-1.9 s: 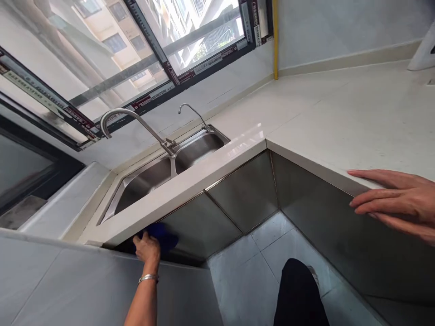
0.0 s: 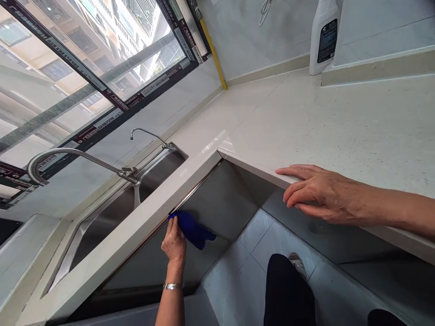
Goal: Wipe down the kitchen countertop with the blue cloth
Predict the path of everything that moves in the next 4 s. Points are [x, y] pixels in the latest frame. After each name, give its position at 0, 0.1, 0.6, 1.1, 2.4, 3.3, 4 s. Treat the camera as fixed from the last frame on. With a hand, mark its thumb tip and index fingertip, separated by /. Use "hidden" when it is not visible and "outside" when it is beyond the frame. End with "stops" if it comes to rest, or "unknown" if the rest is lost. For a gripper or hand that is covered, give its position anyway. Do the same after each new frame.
blue cloth: [193, 229] [194, 225] [200, 221] [208, 211] [237, 182] [186, 175] outside
left hand: [178, 224]/[176, 215] [180, 222]/[179, 213] [182, 218]/[182, 208] [192, 204]/[192, 195] [226, 167]/[229, 164] [173, 144]/[165, 164] [280, 14]/[260, 27]
right hand: [297, 207]/[293, 213] [297, 207]/[293, 213] [298, 205]/[297, 215] [299, 204]/[297, 214] [298, 202]/[291, 213] [281, 195]/[270, 154] unknown

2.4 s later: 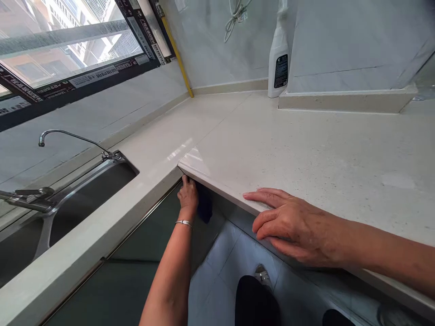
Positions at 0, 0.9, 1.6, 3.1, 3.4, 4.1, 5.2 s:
blue cloth: [203, 203] [97, 242] hidden hidden hidden [269, 147] outside
left hand: [191, 187]/[194, 182] [58, 192]/[48, 225] unknown
right hand: [270, 237]/[264, 252] [254, 236]/[239, 183] unknown

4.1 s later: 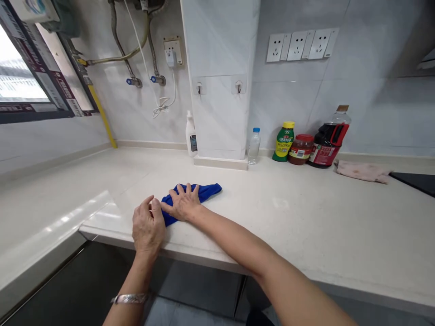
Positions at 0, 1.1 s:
blue cloth: [187, 199] [314, 199]
left hand: [153, 202]/[153, 197] [167, 207]/[166, 212]
right hand: [157, 205]/[170, 195] [292, 191]/[291, 187]

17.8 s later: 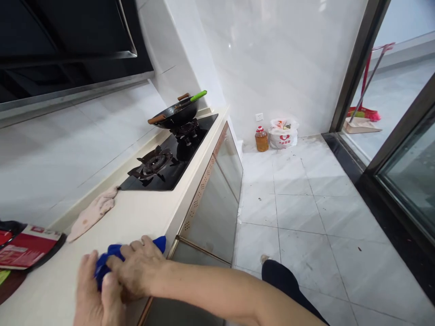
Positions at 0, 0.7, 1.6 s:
blue cloth: [126, 256] [141, 227] [159, 202]
left hand: [109, 269]/[101, 252] [167, 224]/[156, 213] [178, 199]/[169, 192]
right hand: [113, 284]/[105, 264] [224, 234]/[216, 233] [199, 175]/[200, 176]

